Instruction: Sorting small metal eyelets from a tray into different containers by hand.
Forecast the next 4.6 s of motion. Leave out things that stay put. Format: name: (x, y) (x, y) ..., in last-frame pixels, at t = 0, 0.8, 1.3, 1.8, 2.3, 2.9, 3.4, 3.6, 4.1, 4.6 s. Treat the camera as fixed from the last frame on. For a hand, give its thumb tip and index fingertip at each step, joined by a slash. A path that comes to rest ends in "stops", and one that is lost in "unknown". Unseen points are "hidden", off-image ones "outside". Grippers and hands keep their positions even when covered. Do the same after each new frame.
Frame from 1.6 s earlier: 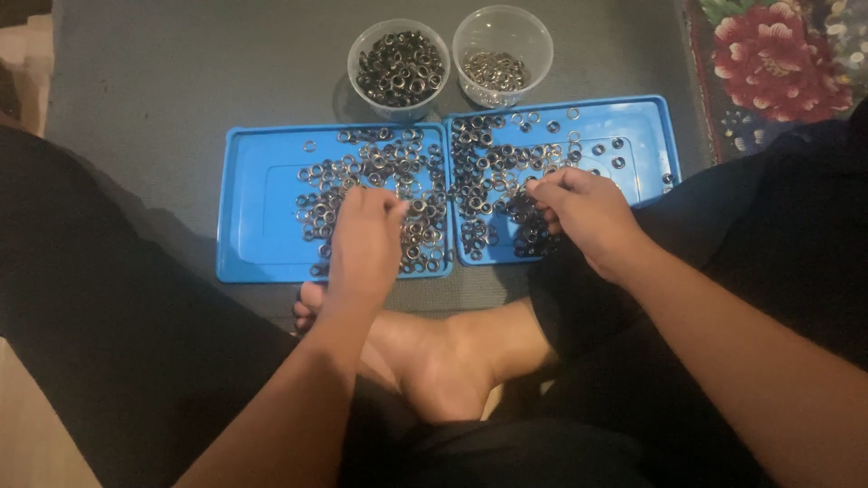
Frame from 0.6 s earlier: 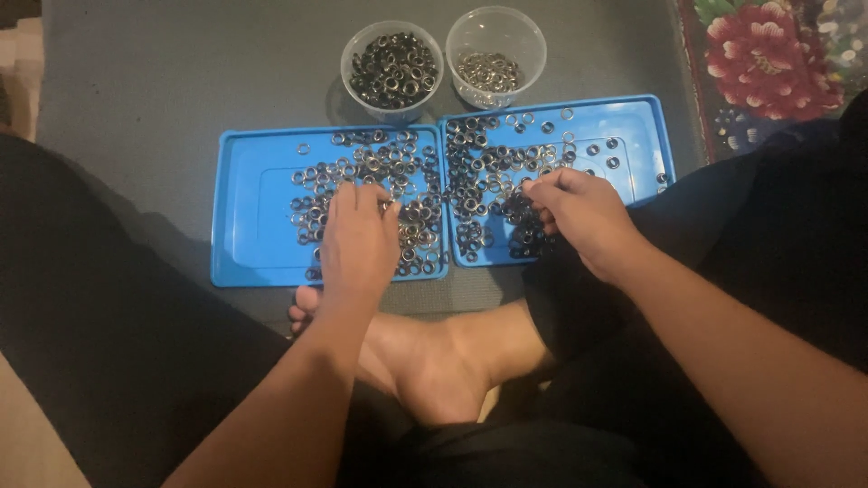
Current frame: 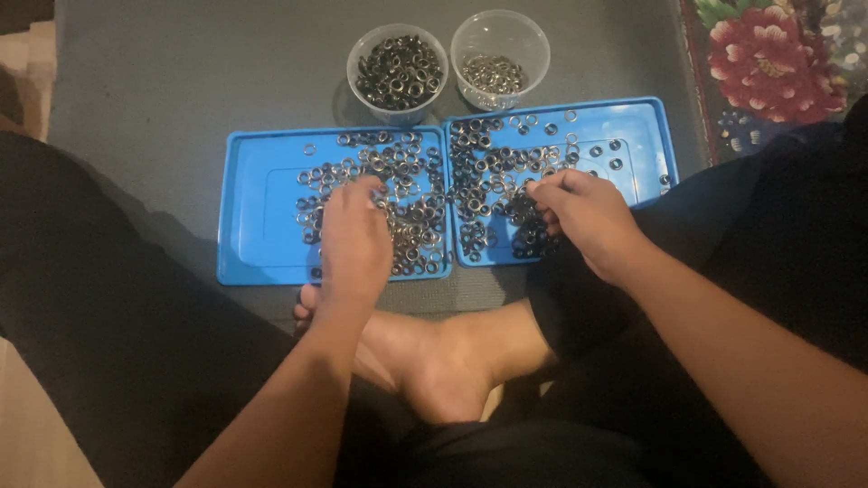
left hand: (370, 205)/(375, 190) (377, 206)/(370, 206) (365, 212)/(372, 201) (407, 233)/(401, 227) (416, 227)/(392, 215) (397, 200)/(384, 219) (374, 192)/(383, 214) (394, 205)/(387, 222) (415, 231)/(398, 234) (419, 236)/(398, 229)
right hand: (536, 190)/(532, 196) (530, 208)/(538, 204) (526, 212)/(531, 205) (535, 194)/(539, 188) stops

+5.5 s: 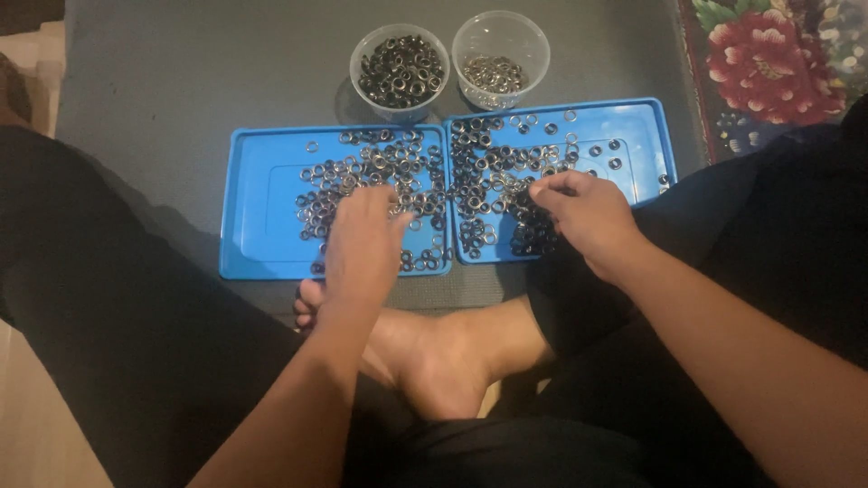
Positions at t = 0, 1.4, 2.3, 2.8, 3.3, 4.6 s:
left hand: (408, 213)/(394, 204) (395, 220)/(378, 223) (402, 219)/(376, 222) (414, 222)/(384, 220) (409, 213)/(385, 217) (373, 207)/(370, 210)
right hand: (538, 193)/(539, 188) (540, 192)/(540, 187) (538, 194)/(541, 188) (537, 194)/(541, 186) (538, 194)/(542, 188) (539, 214)/(538, 209)

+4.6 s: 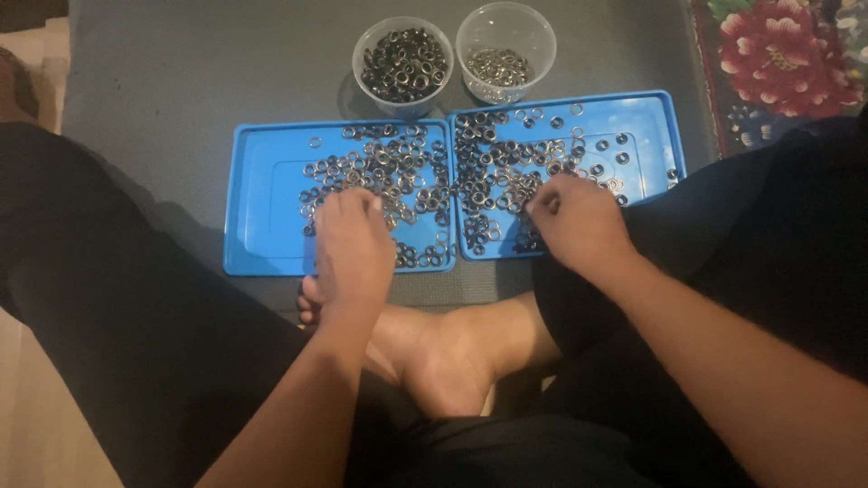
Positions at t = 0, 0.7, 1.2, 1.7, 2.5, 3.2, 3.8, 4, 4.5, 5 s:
small bunch of dark metal eyelets: hidden (376, 209) (379, 209) (382, 220) (382, 217) (392, 217) (401, 218) (404, 219) (413, 231) (407, 177)
small bunch of dark metal eyelets: (552, 205) (561, 200) (554, 200) (573, 192) (576, 199) (575, 201) (573, 202) (573, 202) (562, 188) hidden
left hand: (374, 201)/(372, 205) (391, 199)/(376, 200) (406, 202)/(387, 209) (405, 216)/(387, 215) (400, 214)/(388, 206) (375, 195)/(373, 206) (407, 220)/(403, 214) (418, 221)/(405, 217) (428, 225)/(416, 221) (431, 217)/(420, 210)
right hand: (542, 207)/(541, 202) (545, 205)/(549, 199) (549, 183)/(554, 178) (571, 166)/(561, 155) (567, 164)/(554, 162) (557, 165)/(550, 166) (555, 167)/(548, 170) (554, 165)/(549, 170) (550, 194)/(539, 180) (528, 191)/(519, 188)

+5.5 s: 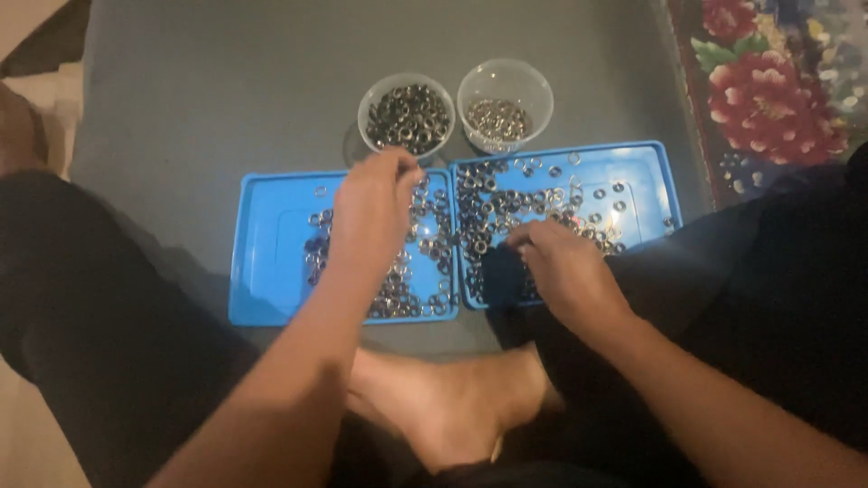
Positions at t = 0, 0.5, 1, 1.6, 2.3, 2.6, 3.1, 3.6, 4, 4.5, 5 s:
small bunch of dark metal eyelets: (401, 171) (399, 117) hidden hidden hidden hidden hidden hidden hidden hidden hidden
small bunch of dark metal eyelets: hidden hidden (508, 238) (398, 104) hidden hidden hidden hidden hidden hidden hidden
left hand: (420, 173)/(413, 169) (410, 120)/(398, 120) (401, 275)/(426, 254) (390, 290)/(400, 248) (414, 273)/(410, 265) (420, 278)/(409, 264) (397, 269)/(400, 259) (426, 282)/(408, 280) (419, 272)/(402, 273) (401, 260)/(375, 252) (421, 266)/(393, 265)
right hand: (522, 247)/(513, 244) (525, 249)/(512, 242) (498, 245)/(497, 239) (403, 111)/(385, 100) (511, 272)/(505, 246) (514, 264)/(507, 257) (524, 262)/(522, 260) (520, 273)/(519, 266) (531, 256)/(528, 248) (537, 246)/(530, 238) (520, 256)/(532, 245)

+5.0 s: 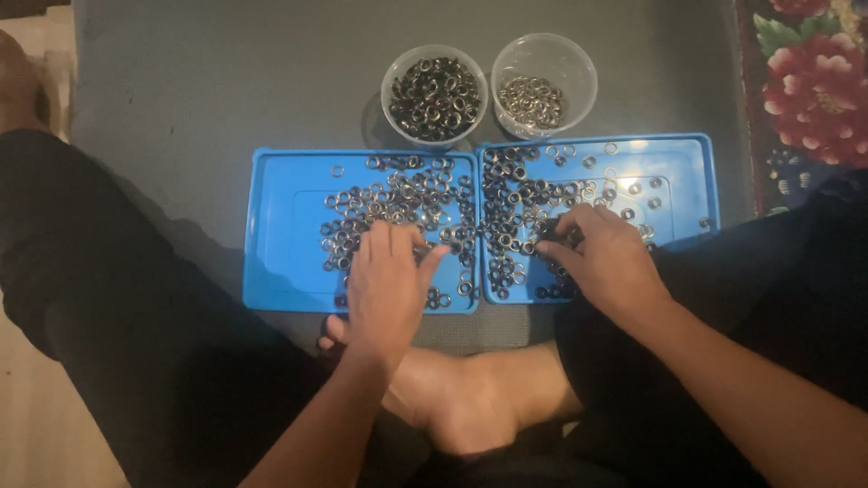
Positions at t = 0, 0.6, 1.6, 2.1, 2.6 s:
few shiny metal eyelets: (420, 253) hidden (403, 253) stops
left hand: (446, 252)/(417, 250) (436, 244)/(429, 247) (434, 240)/(420, 241) (410, 251)/(408, 231) (414, 261)/(402, 225)
right hand: (551, 245)/(563, 233) (560, 238)/(564, 220) (558, 267)/(565, 248) (566, 257)/(567, 244) (574, 245)/(568, 229)

